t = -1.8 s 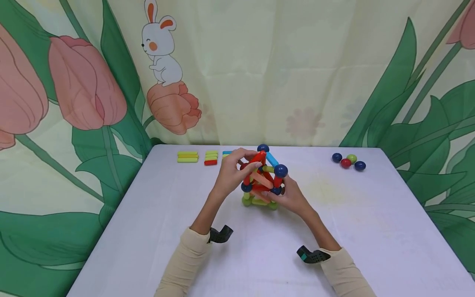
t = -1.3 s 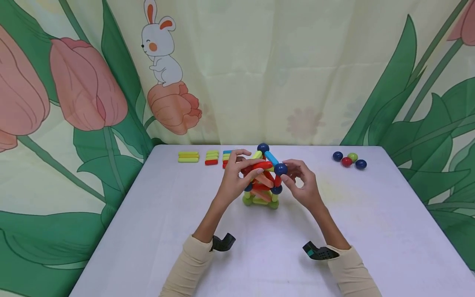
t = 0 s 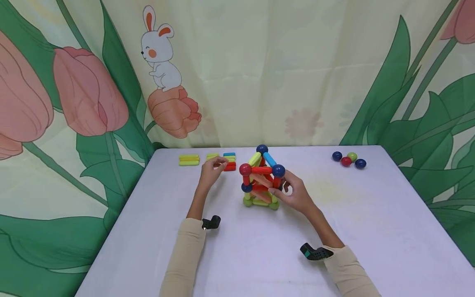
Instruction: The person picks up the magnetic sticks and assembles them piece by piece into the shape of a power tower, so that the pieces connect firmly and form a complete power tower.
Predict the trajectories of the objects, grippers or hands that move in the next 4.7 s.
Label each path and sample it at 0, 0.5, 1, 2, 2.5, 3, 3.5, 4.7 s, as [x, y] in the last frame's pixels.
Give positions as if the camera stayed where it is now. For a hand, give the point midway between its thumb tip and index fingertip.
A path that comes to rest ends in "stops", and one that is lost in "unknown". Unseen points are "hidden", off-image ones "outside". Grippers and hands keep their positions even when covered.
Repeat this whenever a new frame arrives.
short red magnetic stick: [230, 168] [230, 168] [236, 158] [262, 137] stops
short red magnetic stick: [231, 164] [231, 164] [231, 164] [231, 164] [231, 164] [230, 164] [235, 153] [245, 159]
left hand: [230, 162] [234, 169] [243, 159] [258, 132] [232, 157] [234, 167] [239, 155] [241, 156]

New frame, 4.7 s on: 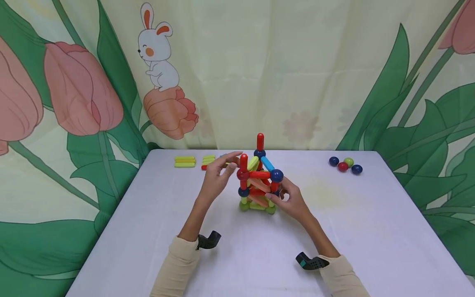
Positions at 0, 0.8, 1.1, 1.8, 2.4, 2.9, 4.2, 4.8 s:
magnetic stick and ball tower: [259, 186] [259, 185] [260, 185] [260, 194] [256, 199] hidden [258, 202] [259, 201]
short red magnetic stick: [260, 175] [260, 175] [263, 175] [271, 182] stops
short red magnetic stick: [260, 142] [260, 142] [257, 142] [243, 160] [238, 173] [243, 182] stops
short red magnetic stick: [243, 163] [244, 163] [246, 165] [262, 184] [273, 187] [283, 183] stops
short red magnetic stick: [204, 167] [208, 168] [209, 168] [214, 177] [241, 166] [257, 152] [263, 157] [263, 157]
left hand: [239, 160] [211, 168] [211, 169] [218, 179] [243, 167] [258, 151] [246, 172] [258, 189]

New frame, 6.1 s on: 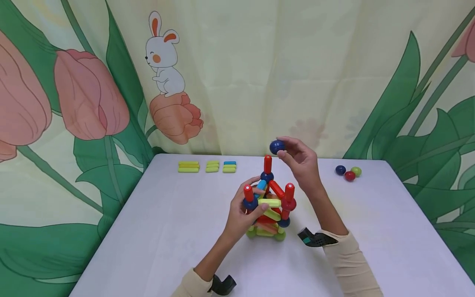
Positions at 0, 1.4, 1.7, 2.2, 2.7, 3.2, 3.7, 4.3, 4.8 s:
magnetic stick and ball tower: [268, 209] [269, 209] [269, 208] [269, 207] [269, 207] [268, 208] [268, 208] [279, 197] [278, 197]
short red magnetic stick: [277, 190] [277, 190] [277, 190] [277, 190] [277, 190] [277, 190] [277, 190] [282, 176] [281, 176]
short red magnetic stick: [249, 194] [249, 194] [249, 194] [249, 194] [249, 194] [249, 194] [249, 194] [265, 168] [263, 168]
short red magnetic stick: [289, 192] [289, 192] [289, 192] [289, 192] [289, 192] [289, 192] [290, 193] [300, 164] [299, 164]
short red magnetic stick: [268, 164] [268, 164] [268, 164] [268, 164] [268, 164] [268, 164] [268, 164] [293, 193] [293, 192]
dark blue magnetic ball: [277, 147] [268, 150] [268, 150] [268, 150] [268, 150] [268, 150] [268, 150] [261, 154] [260, 155]
red magnetic ball: [350, 176] [350, 175] [349, 175] [352, 172] [318, 155] [295, 176] [292, 179] [302, 151] [301, 151]
left hand: [269, 198] [269, 199] [269, 199] [268, 198] [268, 197] [268, 197] [267, 198] [278, 204] [274, 180]
right hand: [283, 146] [356, 172] [353, 174] [356, 168] [322, 154] [296, 175] [289, 191] [314, 170] [356, 169]

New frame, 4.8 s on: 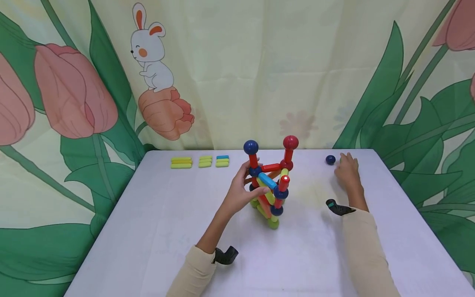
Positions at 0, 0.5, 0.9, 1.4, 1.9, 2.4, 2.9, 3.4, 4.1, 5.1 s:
short red magnetic stick: [272, 167] [262, 168] [258, 165] stops
short red magnetic stick: [253, 160] [247, 167] stops
short red magnetic stick: [288, 155] [275, 150] [265, 145] stops
short red magnetic stick: [284, 183] [288, 177] [289, 165] [288, 165] [287, 168] stops
dark blue magnetic ball: [251, 148] [245, 155] stops
red magnetic ball: [291, 143] [277, 138] [266, 132] stops
green magnetic ball: [342, 158] [341, 156] [340, 155] [301, 151] [295, 156] [290, 156] stops
long lime green magnetic stick: [180, 166] [180, 166] [180, 166] [180, 166] [180, 166] [180, 166] [180, 166] [183, 165] [181, 171] [249, 150]
left hand: [265, 172] [261, 175] [262, 174] [262, 175] [260, 177] [256, 176] [205, 161] [182, 168] [181, 174] [253, 157]
right hand: [345, 159] [347, 167] [341, 153] [303, 149] [291, 159] [287, 161] [286, 168] [279, 176] [289, 159] [265, 150]

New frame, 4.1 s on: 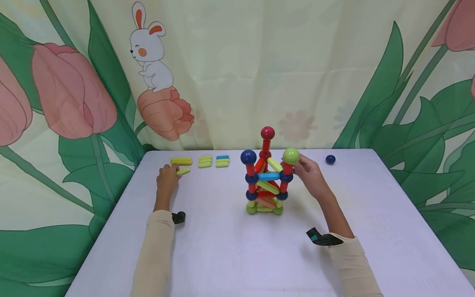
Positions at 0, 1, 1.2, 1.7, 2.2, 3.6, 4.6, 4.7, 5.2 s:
short red magnetic stick: [260, 165] [260, 165] [260, 165] [260, 165] hidden [271, 166] stops
short red magnetic stick: [250, 170] [250, 170] [250, 170] [250, 170] [250, 170] [253, 162] [256, 159] stops
short red magnetic stick: [266, 145] [266, 145] [266, 145] [266, 145] [266, 145] [284, 149] [290, 152] [291, 152] [293, 156]
short red magnetic stick: [287, 169] [287, 169] [287, 169] [287, 169] [287, 169] [289, 177] [286, 180] [285, 180] [280, 184]
dark blue magnetic ball: [248, 158] [248, 158] [248, 158] [248, 158] [248, 158] [250, 150] [253, 146] stops
red magnetic ball: [267, 133] [267, 133] [267, 133] [267, 133] [267, 133] [285, 136] [293, 139] [293, 139] [296, 143]
green magnetic ball: [291, 157] [291, 157] [291, 157] [291, 157] [291, 157] [291, 166] [287, 168] [287, 168] [281, 171]
long lime green magnetic stick: [182, 172] [253, 150] [257, 153] [258, 153] [260, 154] [270, 154] [274, 154] stops
long yellow magnetic stick: [181, 163] [181, 163] [181, 163] [181, 163] [181, 163] [183, 168] [233, 178] [242, 174] [264, 173]
left hand: [181, 174] [254, 157] [257, 157] [258, 158] [258, 160] [183, 168] [235, 176] [243, 172] [266, 171]
right hand: [290, 159] [266, 150] [267, 148] [269, 146] [267, 146] [276, 152] [287, 164] stops

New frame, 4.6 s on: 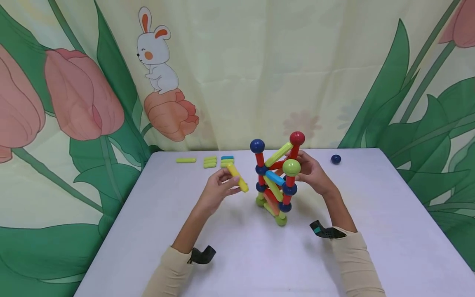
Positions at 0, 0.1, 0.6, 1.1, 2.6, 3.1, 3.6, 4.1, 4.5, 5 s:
short red magnetic stick: [277, 166] [276, 166] [276, 166] hidden hidden hidden [287, 171] [283, 172] [279, 174] [277, 176]
short red magnetic stick: [295, 152] [295, 152] [297, 156] [297, 156] [297, 156] [300, 160] [300, 163] [299, 168] [295, 174] [291, 177]
short red magnetic stick: [290, 180] [290, 180] [285, 184] [285, 184] [285, 184] [280, 185] [275, 187] [267, 186] [257, 183] [253, 181]
dark blue magnetic ball: [257, 146] [257, 146] [258, 145] [258, 145] [258, 145] [264, 144] stops
red magnetic ball: [297, 139] [297, 139] [300, 143] [300, 143] [300, 143] [303, 147] [303, 150] [303, 155] [298, 160] [294, 163]
green magnetic ball: [291, 167] [291, 168] [285, 171] [285, 171] [285, 171] [280, 172] [275, 174] [266, 172] [255, 169] [250, 167]
long lime green magnetic stick: [278, 154] [278, 154] [282, 155] [282, 155] [282, 155] [285, 156] [285, 158] [283, 160] [279, 162] [276, 164]
long yellow magnetic stick: [237, 178] [246, 174] [269, 173] [271, 170] [270, 164] [270, 163] [268, 162] [266, 159] [263, 165] [261, 166]
long lime green magnetic stick: [186, 160] [186, 160] [186, 160] [186, 160] [186, 160] [187, 160] [189, 161] [191, 158] [211, 151] [241, 179]
left hand: [239, 176] [248, 172] [271, 171] [267, 161] [242, 149] [194, 164] [189, 164] [193, 162] [214, 151] [247, 181]
right hand: [291, 164] [291, 165] [291, 167] [291, 168] [293, 170] [293, 171] [291, 176] [288, 178] [282, 181] [279, 183]

